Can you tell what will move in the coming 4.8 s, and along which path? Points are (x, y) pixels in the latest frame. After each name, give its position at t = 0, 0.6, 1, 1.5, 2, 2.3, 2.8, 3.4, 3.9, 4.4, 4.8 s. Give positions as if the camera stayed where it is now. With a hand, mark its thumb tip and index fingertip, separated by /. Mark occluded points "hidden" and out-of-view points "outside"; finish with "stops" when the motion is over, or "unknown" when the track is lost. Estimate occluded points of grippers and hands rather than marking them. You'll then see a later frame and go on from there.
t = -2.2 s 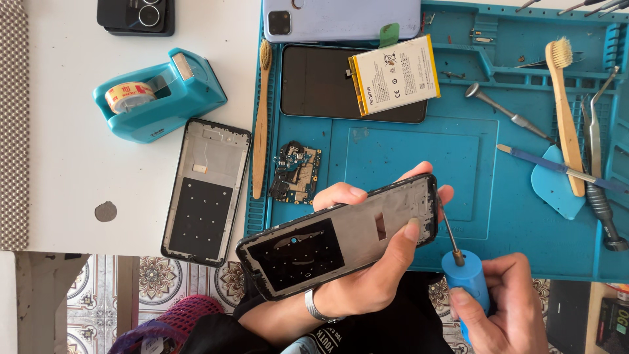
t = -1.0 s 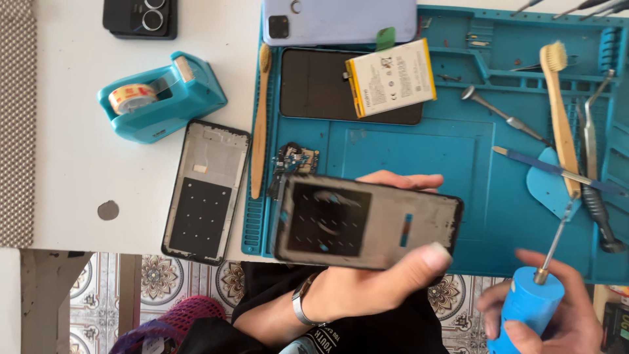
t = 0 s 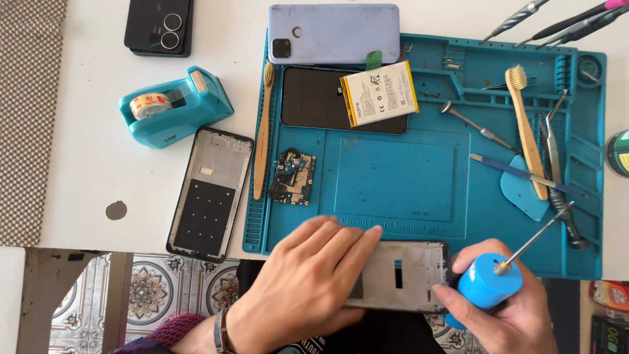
phone mid-frame with scuffed black pad: (378, 277) (426, 338) (366, 344) (339, 326) (311, 344) (295, 346) (293, 353) (365, 322) (362, 302) (383, 303) (433, 286)
blue rotary glue remover tool: (488, 280) (441, 227) (386, 238) (353, 219) (306, 213) (289, 221) (304, 230) (364, 187) (358, 174) (402, 194) (547, 204)
bamboo toothbrush: (526, 130) (526, 130) (524, 119) (483, 178) (418, 259) (372, 214) (375, 182) (477, 270) (497, 193) (573, 160) (581, 163)
left hand: (361, 311)/(378, 226) outside/(428, 309) outside/(376, 321) outside/(358, 302) outside/(316, 303) outside/(299, 310) outside/(297, 322) outside/(374, 274) (338, 343)/(384, 252) (353, 348)/(401, 260) (394, 320)/(451, 248)
right hand: (442, 292)/(463, 272) (468, 227)/(409, 211) (522, 134)/(538, 135) (486, 202)/(483, 174) (447, 269)/(438, 252) (397, 231)/(378, 204) (388, 204)/(371, 185) (502, 281)/(475, 248) (507, 218)/(500, 187) (556, 191)/(590, 150) (562, 225)/(517, 176)

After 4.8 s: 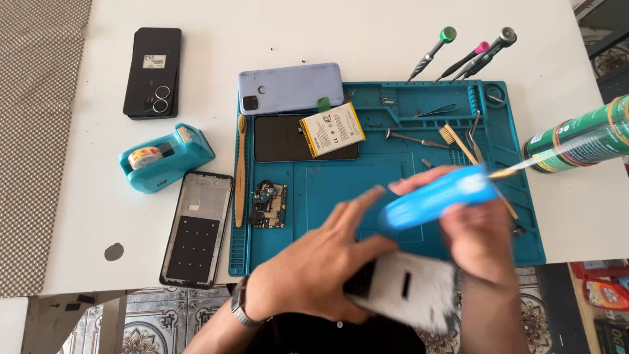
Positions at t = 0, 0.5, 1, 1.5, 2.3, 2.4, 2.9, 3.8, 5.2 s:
phone mid-frame with scuffed black pad: (393, 286) (365, 203) stops
blue rotary glue remover tool: (447, 195) (445, 264) (353, 297) (342, 306) (353, 288) (355, 287) (362, 287) (377, 293) (348, 309)
curved metal tweezers: (475, 147) (475, 147) (475, 147) (487, 142) (410, 258) (403, 252) (393, 252) (402, 238) (395, 251)
left hand: (360, 317)/(392, 243) (404, 267)/(392, 179) (372, 304)/(374, 295) (348, 287)/(365, 287) (363, 280)/(366, 223) (365, 282)/(371, 226) (373, 287)/(378, 231) (387, 302)/(387, 249) (340, 280)/(367, 290)
right hand: (454, 206)/(428, 180) (447, 270)/(436, 237) (499, 179)/(503, 168) (466, 139)/(476, 133) (418, 252)/(405, 241) (407, 253)/(398, 237) (402, 249)/(387, 242) (407, 238)/(398, 243) (400, 255)/(390, 252)

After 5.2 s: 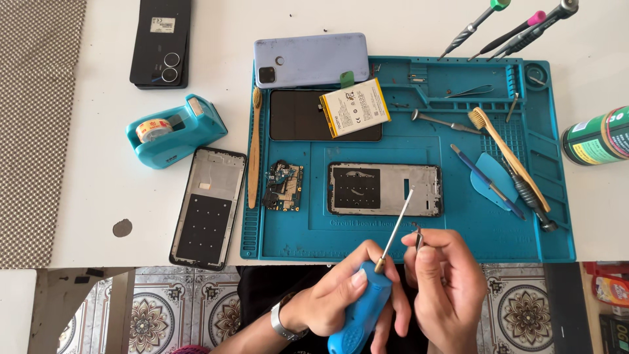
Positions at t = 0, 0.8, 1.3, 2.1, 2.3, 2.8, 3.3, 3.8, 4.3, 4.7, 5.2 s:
blue rotary glue remover tool: (367, 300) (379, 308) (382, 311) (387, 334) (360, 302) (360, 261) (341, 263) (254, 257) (240, 261) (348, 286) (417, 298)
curved metal tweezers: (419, 242) (423, 239) (430, 233) (562, 208) (503, 213) (447, 249) (407, 270) (405, 260) (485, 203) (495, 208) (495, 208)
left hand: (361, 270)/(387, 281) (376, 276)/(402, 296) (379, 281)/(402, 302) (386, 319)/(400, 326) (370, 297)/(372, 289) (399, 244)/(412, 230) (386, 266)/(383, 270) (279, 242)/(263, 248) (266, 240)/(256, 240) (320, 251)/(334, 268) (379, 284)/(376, 274)
right hand: (424, 246)/(412, 243) (430, 243)/(414, 255) (433, 237)/(419, 246) (546, 214)/(521, 237) (506, 213)/(482, 228) (437, 237)/(443, 231) (400, 275)/(409, 256) (404, 266)/(406, 247) (477, 204)/(480, 195) (395, 319)/(399, 234) (406, 311)/(399, 276)

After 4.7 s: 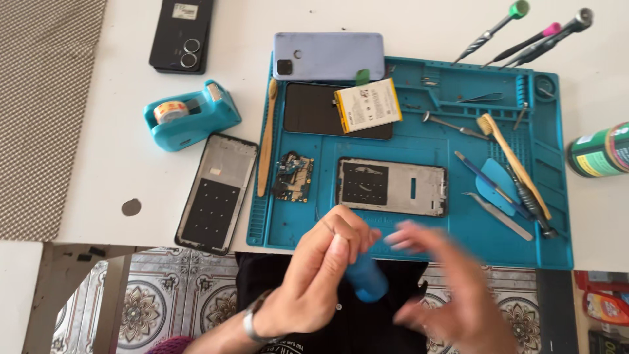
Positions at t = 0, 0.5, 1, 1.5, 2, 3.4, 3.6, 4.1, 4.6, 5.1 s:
phone mid-frame with scuffed black pad: (392, 187) (392, 187) (392, 187) (392, 187) (393, 189) (399, 187) (395, 186) (381, 204) (387, 213) (379, 211)
blue rotary glue remover tool: (364, 275) (421, 298) (533, 170) (452, 176) (554, 143) outside outside outside outside hidden
silver precision screwdriver: (457, 127) (457, 127) (457, 127) (457, 127) (457, 127) (457, 127) (457, 127) (451, 126) (515, 146) (435, 232)
left hand: (338, 240)/(348, 259) (389, 278)/(387, 268) (345, 201)/(357, 187) (368, 211)/(344, 178) (378, 217)/(348, 161) (381, 210)/(350, 152) (377, 212)/(355, 153) (379, 199)/(370, 158) (388, 191)/(392, 181) (379, 180)/(386, 178)
right hand: (400, 314)/(410, 233) (407, 311)/(401, 276) (508, 170)/(517, 138) (418, 187)/(425, 158) (533, 129)/(556, 112) (442, 230)/(478, 172) (399, 217)/(407, 154) (444, 141)/(449, 113) (492, 140)/(485, 139) (423, 232)/(450, 226)

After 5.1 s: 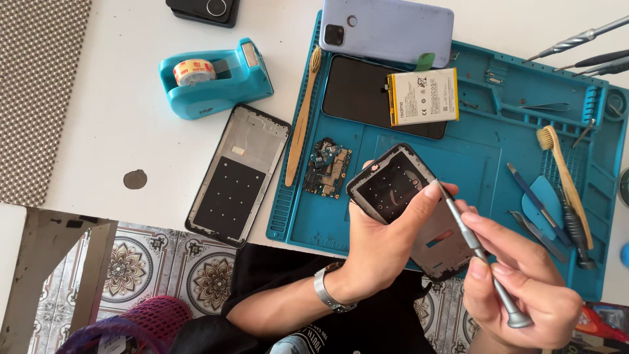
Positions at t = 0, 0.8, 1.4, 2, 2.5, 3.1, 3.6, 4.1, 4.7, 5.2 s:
phone mid-frame with scuffed black pad: (413, 214) (413, 211) (404, 205) (405, 202) (406, 203) (403, 203) (409, 213) (413, 215) (415, 208) (410, 205)
silver precision screwdriver: (479, 253) (476, 245) (452, 237) (443, 226) (448, 234) (442, 226) (462, 215) (465, 214) (479, 242) (482, 232)
left hand: (432, 188)/(439, 187) (431, 185)/(441, 174) (426, 181)/(434, 174) (424, 183)/(434, 177) (421, 177)/(430, 172) (422, 180)/(431, 174) (434, 192)/(442, 180) (435, 197)/(439, 185) (442, 202)/(449, 200) (436, 195)/(446, 191)
right hand: (478, 261)/(508, 256) (477, 251)/(509, 248) (446, 238)/(476, 248) (436, 229)/(465, 239) (443, 235)/(470, 248) (437, 227)/(462, 240) (457, 214)/(490, 227) (467, 209)/(500, 221) (439, 183)/(448, 168) (438, 182)/(449, 173)

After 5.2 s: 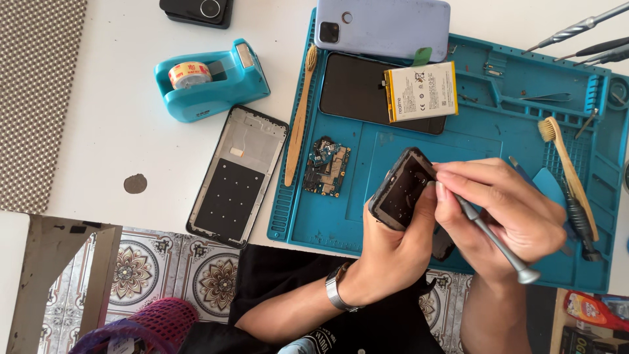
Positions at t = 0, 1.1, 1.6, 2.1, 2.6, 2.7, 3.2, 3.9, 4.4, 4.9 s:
phone mid-frame with scuffed black pad: (411, 202) (422, 203) (429, 205) (428, 205) (429, 204) (427, 204) (428, 225) (404, 232) (404, 235) (399, 233)
silver precision screwdriver: (484, 227) (515, 248) (527, 263) (514, 269) (504, 307) (504, 308) (563, 330) (495, 334) (480, 316) (474, 304)
left hand: (436, 191)/(447, 187) (433, 191)/(443, 173) (439, 196)/(446, 174) (439, 195)/(443, 174) (440, 196)/(444, 174) (438, 197)/(443, 175) (340, 216)/(408, 186) (281, 276)/(385, 209) (281, 266)/(392, 211) (286, 247)/(400, 212)
right hand: (438, 178)/(449, 168) (471, 209)/(481, 204) (486, 229)/(493, 225) (478, 237)/(480, 232) (461, 270)/(464, 262) (459, 277)/(461, 268) (527, 266)/(503, 260) (476, 317)/(481, 304) (436, 285)/(448, 284) (435, 287)/(442, 276)

